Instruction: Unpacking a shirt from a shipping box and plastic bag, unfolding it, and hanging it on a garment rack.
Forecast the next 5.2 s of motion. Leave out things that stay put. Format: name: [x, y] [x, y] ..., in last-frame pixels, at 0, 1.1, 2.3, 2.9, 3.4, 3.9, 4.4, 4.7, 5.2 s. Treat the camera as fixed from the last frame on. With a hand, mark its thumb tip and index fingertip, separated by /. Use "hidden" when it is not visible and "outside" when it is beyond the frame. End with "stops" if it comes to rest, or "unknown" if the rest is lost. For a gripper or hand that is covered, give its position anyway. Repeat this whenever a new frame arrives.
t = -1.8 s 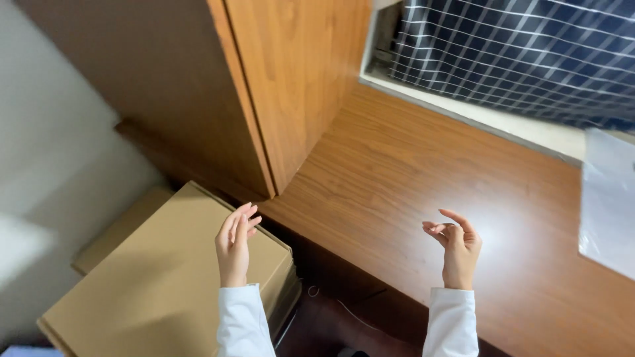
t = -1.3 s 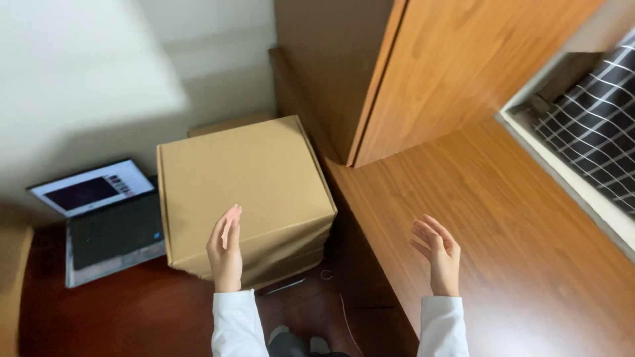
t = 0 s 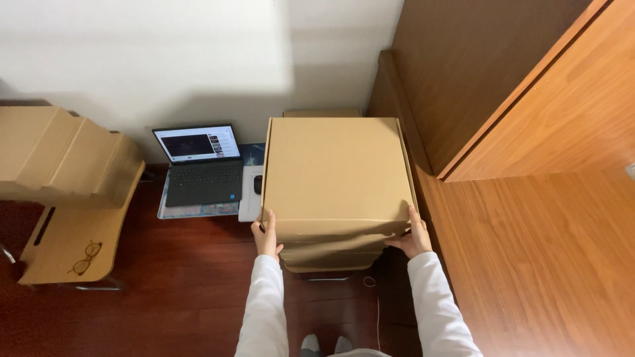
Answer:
brown cardboard shipping box: [337, 174] [333, 154] [514, 344] outside outside outside outside outside outside
left hand: [272, 208]/[258, 219] [228, 194]/[220, 193] [407, 249]/[398, 235] [515, 271]/[493, 255] [579, 252]/[551, 240] [626, 245]/[590, 235] outside outside outside
right hand: [413, 204]/[419, 217] [436, 239]/[438, 227] outside outside outside outside outside outside outside

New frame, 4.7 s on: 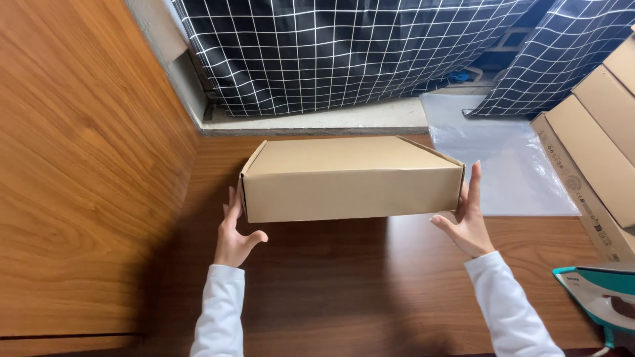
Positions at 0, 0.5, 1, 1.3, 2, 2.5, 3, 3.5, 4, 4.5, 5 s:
brown cardboard shipping box: [345, 178] [350, 175] [350, 175] [352, 178] [347, 197] [344, 205] [349, 214] [347, 220] [348, 173] [338, 167] [322, 171]
left hand: [269, 241]/[239, 184] [271, 217]/[236, 146] [262, 215]/[244, 150] [257, 214]/[242, 150] [233, 175]/[237, 178] [257, 229]/[254, 237] [253, 208]/[251, 209] [229, 187]/[227, 158] [248, 110]/[224, 73] [286, 160]/[256, 145] [255, 141]/[229, 122]
right hand: [429, 217]/[479, 164] [435, 211]/[465, 145] [439, 205]/[460, 144] [447, 209]/[463, 148] [474, 180]/[448, 190] [438, 226]/[444, 233] [484, 210]/[458, 216] [531, 208]/[485, 169] [483, 110]/[489, 78] [405, 141]/[426, 124] [386, 137]/[404, 117]

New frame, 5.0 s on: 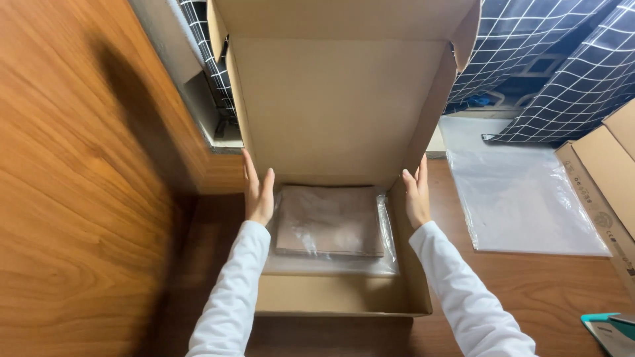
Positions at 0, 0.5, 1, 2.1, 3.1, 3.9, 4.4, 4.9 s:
tan shirt in clear plastic bag: [330, 226] [330, 226] [330, 226] [329, 220] [398, 244] [542, 335] [534, 319] [515, 310]
left hand: [269, 170]/[242, 148] [254, 206]/[241, 189] [277, 226]/[262, 220] [279, 214]/[277, 218] [315, 217]/[321, 214] [494, 258]/[485, 256] [500, 252]/[490, 249] [478, 232]/[466, 232]
right hand: [406, 170]/[426, 148] [411, 213]/[417, 196] [380, 235]/[393, 219] [384, 217]/[394, 223] [475, 253]/[468, 243] outside outside outside

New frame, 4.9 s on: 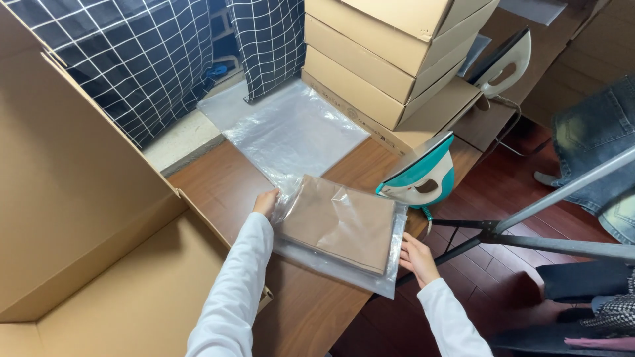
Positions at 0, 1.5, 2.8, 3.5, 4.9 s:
brown cardboard shipping box: [99, 258] [121, 286] [98, 331] outside [172, 340]
left hand: [280, 189]/[277, 193] outside outside outside outside
right hand: [401, 242]/[402, 232] [150, 187]/[140, 153] [185, 181]/[178, 138] [235, 235]/[213, 232] [309, 329]/[294, 321]

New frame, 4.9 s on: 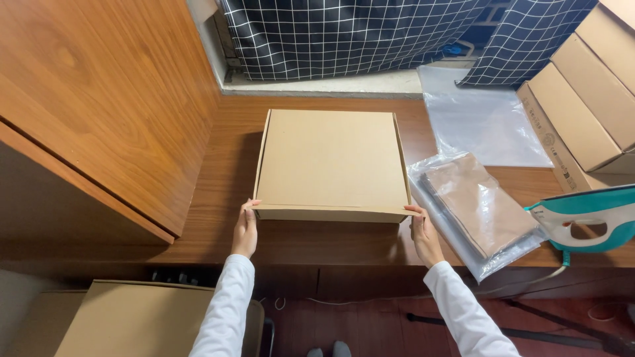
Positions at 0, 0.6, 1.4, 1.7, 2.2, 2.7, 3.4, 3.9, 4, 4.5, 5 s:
brown cardboard shipping box: [332, 165] [338, 160] [333, 80] [332, 73] [331, 72] [333, 75] [336, 90] [329, 113] [329, 118] [331, 112] [329, 101]
left hand: [247, 204]/[258, 198] [240, 180]/[250, 166] [222, 56]/[233, 43] [232, 46]/[236, 42] [218, 50]/[242, 37] [242, 58]/[228, 39] [251, 95]/[246, 92] [248, 124]/[253, 151] [256, 131]/[256, 156] [267, 142]/[259, 157] [248, 159]/[245, 170]
right hand: [419, 213]/[407, 208] [443, 190]/[425, 176] [460, 55]/[440, 48] [456, 47]/[436, 42] [456, 41]/[429, 38] [438, 59]/[442, 42] [432, 105]/[424, 99] [408, 122]/[401, 138] [401, 128]/[396, 143] [402, 141]/[402, 149] [419, 143]/[412, 146]

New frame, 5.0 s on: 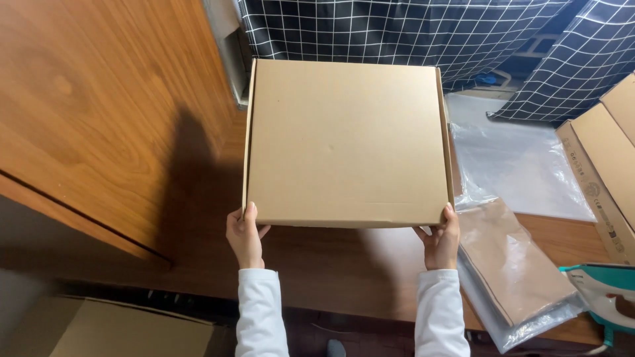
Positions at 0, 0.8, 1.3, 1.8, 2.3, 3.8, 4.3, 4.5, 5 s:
brown cardboard shipping box: [347, 144] [298, 280] outside outside outside outside hidden hidden outside
left hand: [252, 202]/[249, 211] [162, 333]/[173, 317] outside outside outside unknown
right hand: [448, 201]/[438, 201] outside outside outside outside outside outside unknown

